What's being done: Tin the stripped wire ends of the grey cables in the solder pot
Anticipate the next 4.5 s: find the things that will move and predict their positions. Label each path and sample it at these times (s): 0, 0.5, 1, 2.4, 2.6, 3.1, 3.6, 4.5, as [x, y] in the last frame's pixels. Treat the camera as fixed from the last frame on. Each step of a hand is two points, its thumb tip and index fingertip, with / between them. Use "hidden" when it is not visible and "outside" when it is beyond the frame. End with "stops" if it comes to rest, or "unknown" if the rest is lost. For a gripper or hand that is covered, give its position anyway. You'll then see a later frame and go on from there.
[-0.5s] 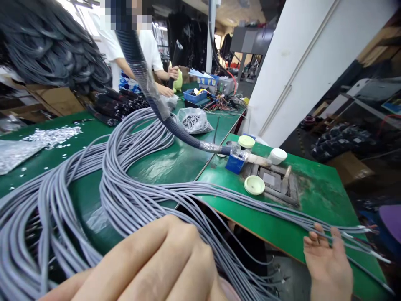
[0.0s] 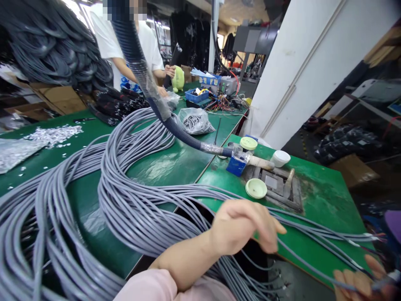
grey cable with stripped wires: [316, 273] outside [289, 270] [282, 261] [282, 259] [276, 256] [276, 256] [295, 266]
left hand: [256, 221]/[281, 238] outside [279, 248]/[276, 244] [274, 231]/[270, 231] [272, 231]/[267, 233] [270, 227]/[266, 225] [271, 228]/[266, 229] [281, 244]/[280, 247]

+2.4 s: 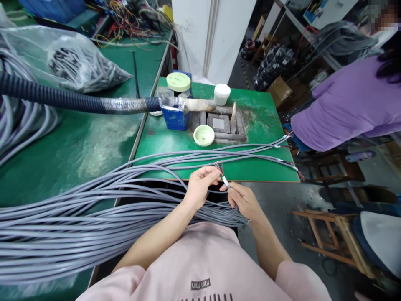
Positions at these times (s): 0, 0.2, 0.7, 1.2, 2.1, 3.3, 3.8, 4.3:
grey cable with stripped wires: [231, 190] [231, 188] [227, 188] [226, 189] [238, 190] [238, 163] [245, 153] [240, 149]
left hand: [221, 171]/[219, 172] [219, 172]/[216, 175] [217, 169]/[215, 168] [217, 170]/[215, 172] [226, 179]/[226, 182] [214, 176]/[214, 176] [213, 176]/[213, 175] [212, 175]/[213, 171]
right hand: [228, 189]/[220, 191] [229, 186]/[220, 188] [224, 187]/[216, 185] [224, 189]/[217, 189] [230, 182]/[227, 178] [204, 135]/[207, 135] [218, 121]/[222, 125] [224, 119]/[226, 119]

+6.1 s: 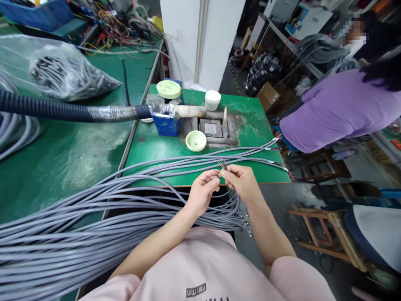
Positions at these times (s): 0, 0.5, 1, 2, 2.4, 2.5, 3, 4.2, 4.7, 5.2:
grey cable with stripped wires: [237, 201] [232, 202] [227, 205] [219, 212] [216, 210] [215, 208] [235, 189] [226, 157] [233, 139] [228, 137]
left hand: [220, 179]/[218, 174] [220, 181]/[220, 180] [218, 184]/[221, 197] [219, 196]/[220, 200] [210, 189]/[213, 192] [206, 186]/[210, 189] [201, 185]/[206, 182] [196, 187]/[199, 183] [198, 181]/[198, 169] [198, 179]/[198, 167]
right hand: [221, 171]/[224, 181] [223, 180]/[219, 170] [220, 185]/[218, 173] [214, 178]/[216, 185] [217, 178]/[213, 183] [219, 181]/[212, 180] [216, 166]/[209, 158] [199, 130]/[197, 132] [219, 112]/[216, 115] [219, 114]/[216, 117]

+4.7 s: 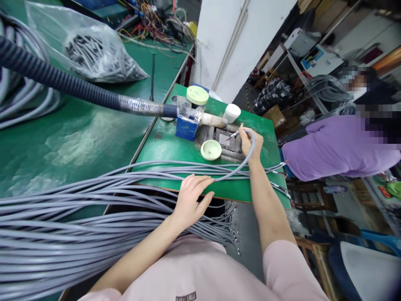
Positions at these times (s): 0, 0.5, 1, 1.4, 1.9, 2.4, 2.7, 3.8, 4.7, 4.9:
grey cable with stripped wires: [248, 156] [243, 153] [245, 223] [232, 229] [234, 224] [231, 220] stops
left hand: [211, 193]/[215, 182] [211, 191]/[214, 179] [221, 195]/[223, 188] [227, 206]/[225, 206] [230, 209]/[221, 214] [221, 201]/[215, 202] [223, 201]/[218, 201] [221, 199]/[217, 201] [217, 198]/[215, 202] [218, 200]/[216, 203]
right hand: [241, 129]/[236, 130] [239, 129]/[235, 131] [233, 205]/[232, 200] [234, 226]/[226, 223] [223, 217]/[218, 216] [222, 215]/[217, 214] [218, 212]/[218, 206] [221, 198]/[221, 197] [222, 195]/[224, 197] [219, 195]/[219, 197]

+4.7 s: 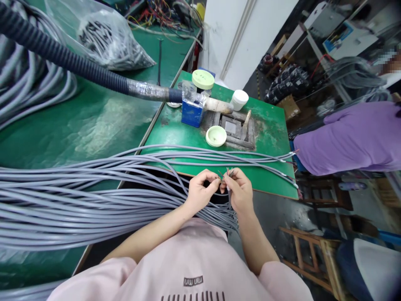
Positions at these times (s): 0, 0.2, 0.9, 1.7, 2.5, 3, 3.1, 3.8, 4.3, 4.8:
grey cable with stripped wires: [230, 201] [230, 201] [231, 201] [233, 201] [252, 159] [248, 156] [248, 156] [265, 178] [278, 195] [283, 227]
left hand: [219, 179]/[218, 183] [220, 180]/[218, 184] [221, 176]/[218, 178] [223, 175]/[220, 177] [220, 174]/[222, 175] [220, 173]/[222, 174] [220, 173]/[222, 174] [224, 180]/[226, 178] [233, 196]/[235, 193] [237, 204]/[238, 201]
right hand: [224, 176]/[226, 179] [222, 176]/[222, 179] [222, 175]/[222, 178] [225, 172]/[227, 178] [241, 127]/[242, 130] [237, 129]/[236, 130] [236, 129]/[236, 130] [256, 148]/[257, 153] [274, 166]/[270, 155] [289, 201]/[287, 185]

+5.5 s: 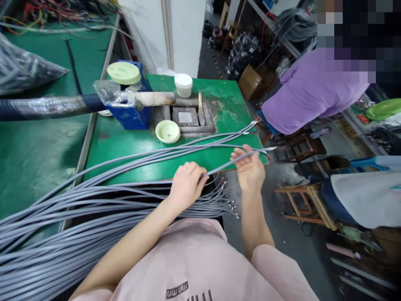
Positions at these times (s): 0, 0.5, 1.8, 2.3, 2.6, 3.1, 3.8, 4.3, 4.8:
grey cable with stripped wires: [222, 166] [199, 191] [194, 204] [192, 203] [188, 202] [187, 200] [186, 198] [190, 198] [190, 200]
left hand: [206, 177]/[205, 176] [182, 179]/[183, 177] [181, 181]/[184, 177] [179, 175]/[181, 174] [177, 175]/[174, 175] [175, 174]/[173, 174] [175, 174]/[174, 174] [175, 175]/[175, 176] [178, 176]/[179, 179]
right hand: [251, 154]/[240, 148] [197, 193]/[190, 189] [187, 185]/[187, 195] [184, 184]/[183, 194] [181, 185]/[181, 195] [181, 184]/[181, 194] [178, 186]/[180, 196] [182, 179]/[180, 187] [181, 171]/[181, 179]

